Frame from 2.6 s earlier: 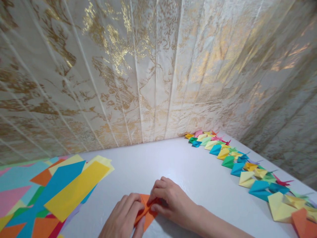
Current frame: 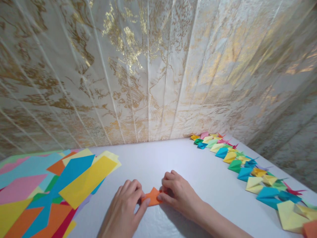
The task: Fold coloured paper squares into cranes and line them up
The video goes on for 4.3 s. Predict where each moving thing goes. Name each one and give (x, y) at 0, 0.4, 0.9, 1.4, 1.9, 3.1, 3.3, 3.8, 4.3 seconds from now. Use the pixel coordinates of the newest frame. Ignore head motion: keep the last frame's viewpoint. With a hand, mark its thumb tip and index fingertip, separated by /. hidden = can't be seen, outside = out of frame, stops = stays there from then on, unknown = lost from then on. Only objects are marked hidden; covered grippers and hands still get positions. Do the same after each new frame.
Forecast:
orange origami paper: (153, 198) (152, 197) (151, 197) (151, 197) (157, 196) (157, 181) (153, 186) (152, 191) (147, 190)
left hand: (145, 197)/(143, 205) (146, 195)/(144, 202) (146, 196)/(147, 197) (145, 196)/(150, 198) (148, 203)/(152, 201) (154, 186)/(147, 177) (154, 193)/(148, 181) (149, 188)/(143, 186) (148, 187)/(138, 192)
right hand: (160, 197)/(162, 199) (160, 193)/(161, 195) (159, 191)/(160, 191) (162, 207)/(159, 207) (174, 196)/(165, 201) (158, 190)/(152, 189) (156, 192)/(153, 198) (158, 191)/(144, 186) (153, 192)/(153, 193)

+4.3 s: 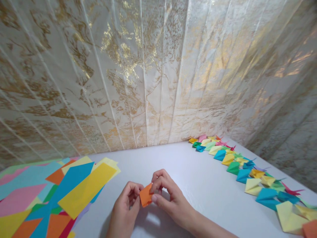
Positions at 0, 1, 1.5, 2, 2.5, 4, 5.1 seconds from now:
orange origami paper: (146, 196) (148, 189) (145, 187) (144, 188) (140, 190) (147, 202) (144, 202)
left hand: (147, 193)/(138, 198) (142, 196)/(149, 189) (145, 192)/(148, 191) (146, 191)/(149, 189) (143, 193)/(149, 189) (148, 198)/(150, 208) (146, 199)/(149, 204)
right hand: (152, 198)/(152, 199) (151, 191)/(149, 197) (153, 193)/(144, 195) (157, 195)/(142, 196) (157, 200)/(139, 197) (152, 195)/(148, 197) (151, 207)/(148, 214)

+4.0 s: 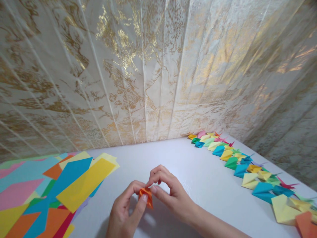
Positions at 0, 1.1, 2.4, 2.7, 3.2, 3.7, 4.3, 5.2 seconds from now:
orange origami paper: (146, 196) (143, 196) (146, 186) (147, 184) (147, 187) (149, 188) (145, 192) (147, 182)
left hand: (147, 192)/(149, 201) (145, 193)/(148, 198) (148, 193)/(146, 195) (148, 192)/(147, 193) (149, 195)/(149, 198) (150, 197)/(152, 201) (145, 192)/(144, 194) (145, 194)/(147, 188)
right hand: (151, 189)/(147, 191) (150, 201)/(147, 207) (156, 191)/(147, 191) (154, 187)/(147, 188) (155, 185)/(150, 189) (154, 186)/(152, 190) (149, 203)/(147, 204) (157, 187)/(154, 193)

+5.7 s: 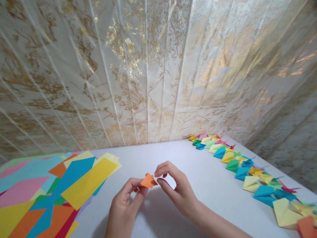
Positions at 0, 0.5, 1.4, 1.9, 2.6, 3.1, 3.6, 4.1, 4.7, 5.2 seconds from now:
orange origami paper: (149, 181) (149, 183) (151, 182) (152, 182) (150, 183) (147, 186) (146, 187) (144, 191) (152, 189) (153, 183)
left hand: (147, 184)/(146, 188) (151, 189)/(149, 188) (151, 188)/(151, 190) (153, 191)/(152, 193) (150, 191)/(149, 192) (151, 190)/(149, 195) (150, 190)/(146, 195) (151, 191)/(145, 192) (154, 187)/(152, 192) (152, 184)/(154, 184)
right hand: (159, 180)/(156, 183) (156, 184)/(153, 187) (155, 184)/(152, 188) (154, 188)/(158, 192) (155, 188)/(151, 187) (152, 187)/(148, 193) (150, 189)/(147, 197) (151, 197)/(145, 200) (152, 187)/(157, 190) (155, 186)/(159, 188)

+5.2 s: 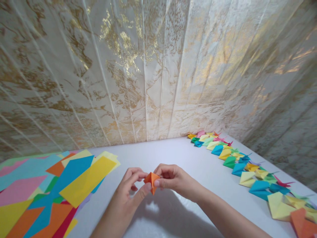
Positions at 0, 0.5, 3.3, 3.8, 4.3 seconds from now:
orange origami paper: (152, 180) (152, 178) (143, 203) stops
right hand: (153, 184)/(157, 186) (150, 185)/(160, 182) (150, 207)/(142, 205) (146, 207)/(139, 193) (152, 207)/(144, 204)

